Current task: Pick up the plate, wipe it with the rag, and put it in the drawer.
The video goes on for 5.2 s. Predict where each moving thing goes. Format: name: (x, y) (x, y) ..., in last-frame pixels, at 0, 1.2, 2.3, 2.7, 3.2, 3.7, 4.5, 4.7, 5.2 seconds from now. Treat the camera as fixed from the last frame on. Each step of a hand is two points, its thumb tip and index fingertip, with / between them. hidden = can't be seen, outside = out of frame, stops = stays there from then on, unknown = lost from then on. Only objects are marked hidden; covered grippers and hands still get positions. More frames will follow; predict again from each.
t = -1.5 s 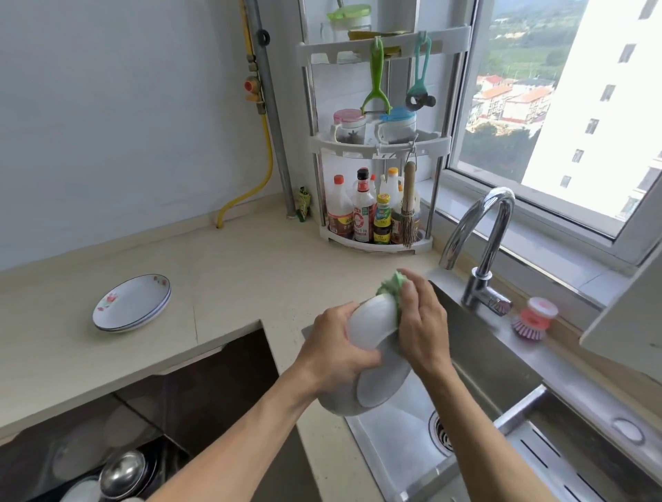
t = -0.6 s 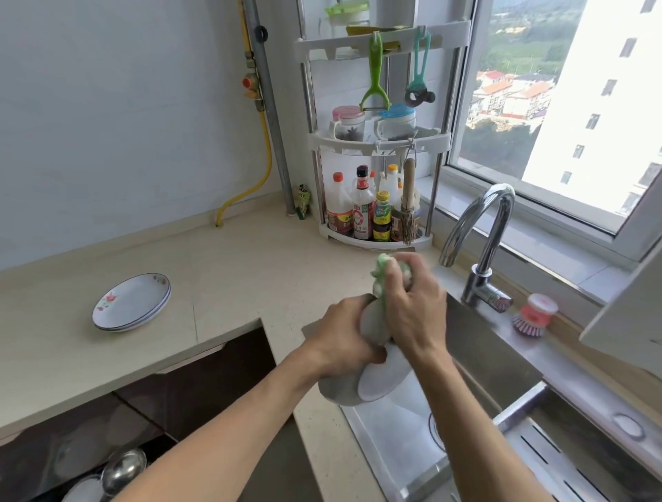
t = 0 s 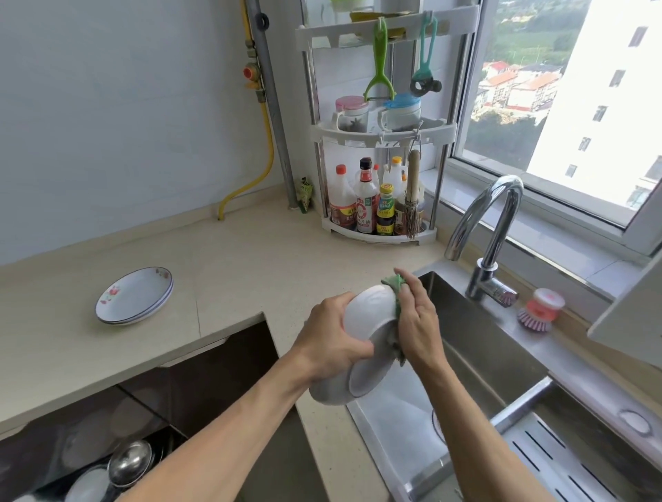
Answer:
white plate with blue flowers: (359, 347) (352, 349) (361, 357) (360, 338) (349, 315) (333, 319) (192, 327) (150, 356) outside
green and white rag: (395, 295) (389, 281) (387, 289) (397, 291) (374, 262) (368, 282) (241, 329) (240, 335) (89, 452)
left hand: (379, 349)/(375, 311) (381, 339)/(375, 305) (373, 346)/(372, 311) (370, 332)/(364, 298) (358, 300)/(347, 270) (338, 302)/(324, 272) (194, 314)/(168, 301) (156, 346)/(134, 317) outside
right hand: (401, 281)/(392, 263) (374, 301)/(367, 275) (393, 287)/(381, 272) (400, 277)/(388, 261) (376, 269)/(368, 243) (368, 271)/(368, 247) (236, 339)/(238, 309) (241, 322)/(236, 316) (45, 404)/(80, 424)

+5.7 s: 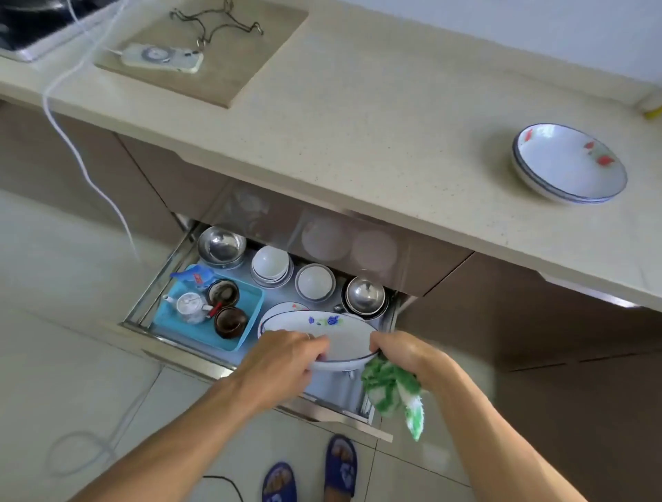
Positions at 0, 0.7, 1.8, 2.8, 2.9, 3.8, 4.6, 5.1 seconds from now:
white plate with blue flowers: (323, 337) (288, 340) (291, 336) (275, 327) stops
green and white rag: (393, 392) (327, 369) (310, 387) (395, 322) (437, 318) (637, 226) (636, 230) outside
white plate with red flowers: (570, 161) (570, 161) (570, 161) (570, 161) (570, 161) (570, 161) (567, 169) (618, 149)
left hand: (315, 368)/(322, 359) (254, 355)/(256, 352) (261, 345)/(254, 319) (322, 353)/(318, 309) (348, 336)/(343, 293) (567, 165)/(517, 160) (536, 186)/(518, 155) (583, 164)/(574, 122)
right hand: (372, 345)/(378, 356) (314, 340)/(317, 347) (316, 356)/(322, 351) (389, 311)/(385, 316) (433, 301)/(425, 308) (616, 168)/(626, 198) (597, 189)/(609, 199) (657, 179)/(651, 198)

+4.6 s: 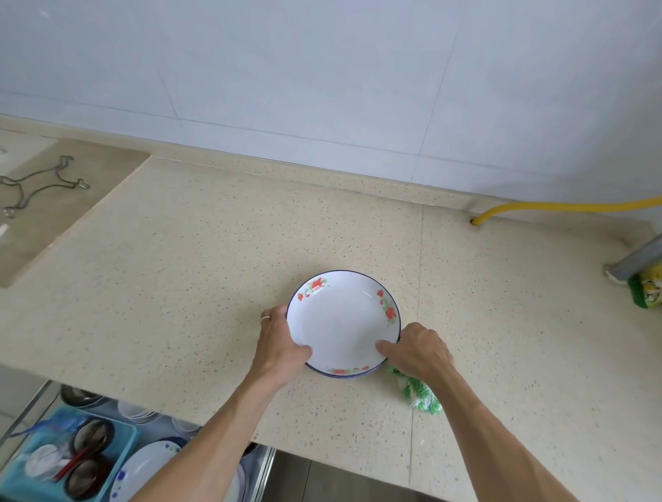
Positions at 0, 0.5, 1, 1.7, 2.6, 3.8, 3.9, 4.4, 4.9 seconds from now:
green and white rag: (418, 390) (420, 397) outside hidden outside hidden hidden hidden hidden
white plate with red flowers: (343, 322) (356, 319) (504, 498) outside hidden hidden hidden hidden hidden
left hand: (305, 349)/(294, 311) (313, 346)/(296, 302) (432, 496)/(412, 404) unknown
right hand: (379, 341)/(396, 349) (406, 347)/(414, 361) outside outside unknown

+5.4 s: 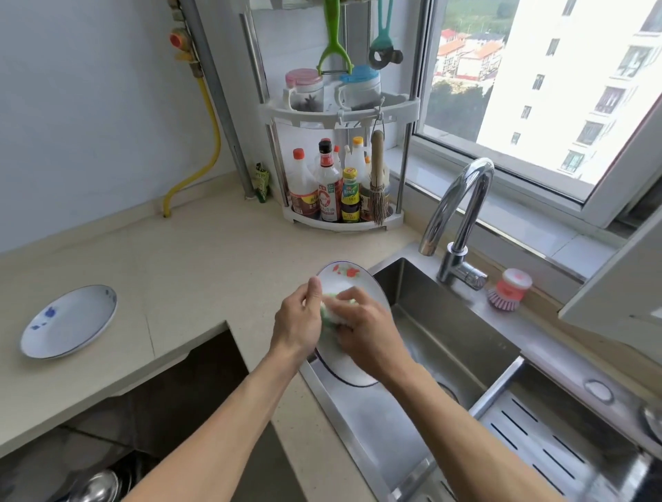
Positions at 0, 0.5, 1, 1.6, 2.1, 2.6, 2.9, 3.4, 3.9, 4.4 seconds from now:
green and white rag: (331, 309) (332, 338) (350, 338) (336, 331) (366, 320) (368, 321) (353, 310) (326, 313) (372, 298) (382, 292)
white plate with red flowers: (351, 323) (348, 301) (341, 299) (344, 293) (338, 303) (334, 304) (335, 282) (332, 295) (335, 307) (347, 317)
left hand: (314, 270)/(333, 294) (298, 265)/(317, 286) (289, 261)/(310, 285) (290, 258)/(311, 276) (287, 260)/(303, 290) (293, 252)/(311, 273) (311, 292)/(294, 263) (290, 272)/(296, 252) (295, 269)/(310, 254) (305, 272)/(323, 267)
right hand: (333, 322)/(317, 307) (334, 349)/(312, 328) (374, 342)/(344, 331) (328, 371)/(316, 316) (363, 382)/(344, 324) (387, 336)/(354, 321) (360, 327)/(339, 312) (318, 337)/(305, 310) (357, 336)/(354, 302) (375, 327)/(367, 295)

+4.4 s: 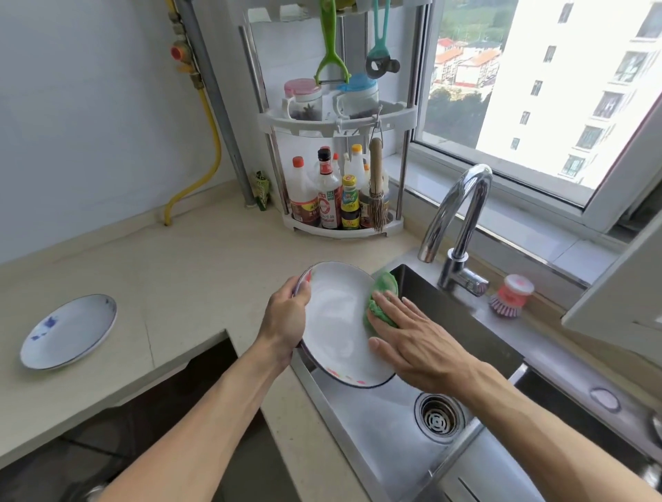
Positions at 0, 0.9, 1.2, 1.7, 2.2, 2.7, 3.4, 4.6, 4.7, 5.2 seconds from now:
green and white rag: (382, 299) (371, 337) (384, 337) (396, 329) (369, 299) (365, 294) (407, 327) (391, 304) (399, 323) (362, 271)
white plate with red flowers: (346, 324) (342, 305) (359, 304) (354, 319) (363, 360) (345, 354) (359, 331) (345, 333) (348, 325) (348, 337)
left hand: (304, 280)/(322, 274) (292, 269)/(307, 264) (325, 273)/(330, 266) (339, 358)/(352, 350) (378, 349)/(379, 320) (363, 342)/(364, 311) (363, 341)/(357, 298) (347, 339)/(353, 299) (347, 336)/(351, 292) (352, 341)/(356, 305)
right hand: (374, 335)/(367, 302) (371, 356)/(353, 338) (387, 357)/(374, 350) (398, 346)/(386, 332) (377, 292)/(365, 291) (362, 297)/(352, 281) (410, 281)/(399, 299) (393, 277)/(380, 275) (404, 282)/(391, 291) (357, 273)/(355, 266)

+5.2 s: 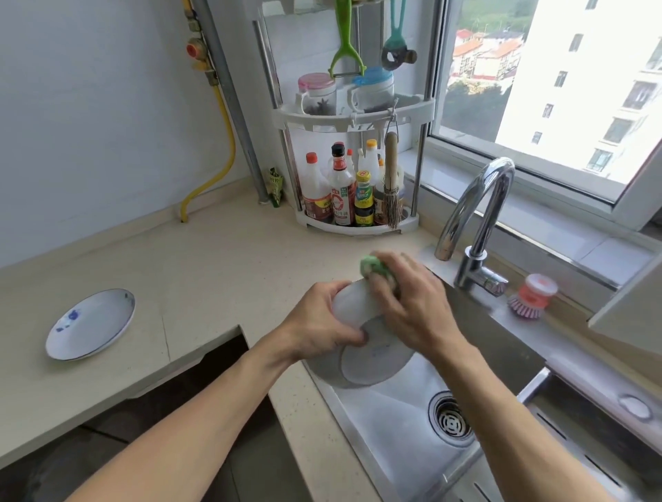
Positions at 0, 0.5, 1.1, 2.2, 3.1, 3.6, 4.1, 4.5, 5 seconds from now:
green and white rag: (375, 269) (401, 288) (418, 318) (387, 279) (355, 293) (386, 313) (394, 266) (373, 279) (346, 295)
white plate with red flowers: (361, 336) (360, 339) (370, 350) (357, 349) (332, 359) (344, 348) (355, 317) (345, 320) (317, 317)
left hand: (365, 340)/(369, 303) (374, 344)/(372, 307) (379, 362)/(379, 314) (373, 352)/(372, 309) (358, 348)/(361, 320) (357, 345)/(358, 312) (359, 310)/(344, 277) (352, 304)/(339, 280) (320, 299)/(306, 279)
right hand: (371, 271)/(369, 263) (403, 287)/(392, 267) (411, 275)/(403, 300) (391, 278)/(378, 270) (358, 305)/(344, 282) (387, 295)/(375, 279) (401, 271)/(395, 251) (370, 292)/(360, 265) (343, 322)/(324, 293)

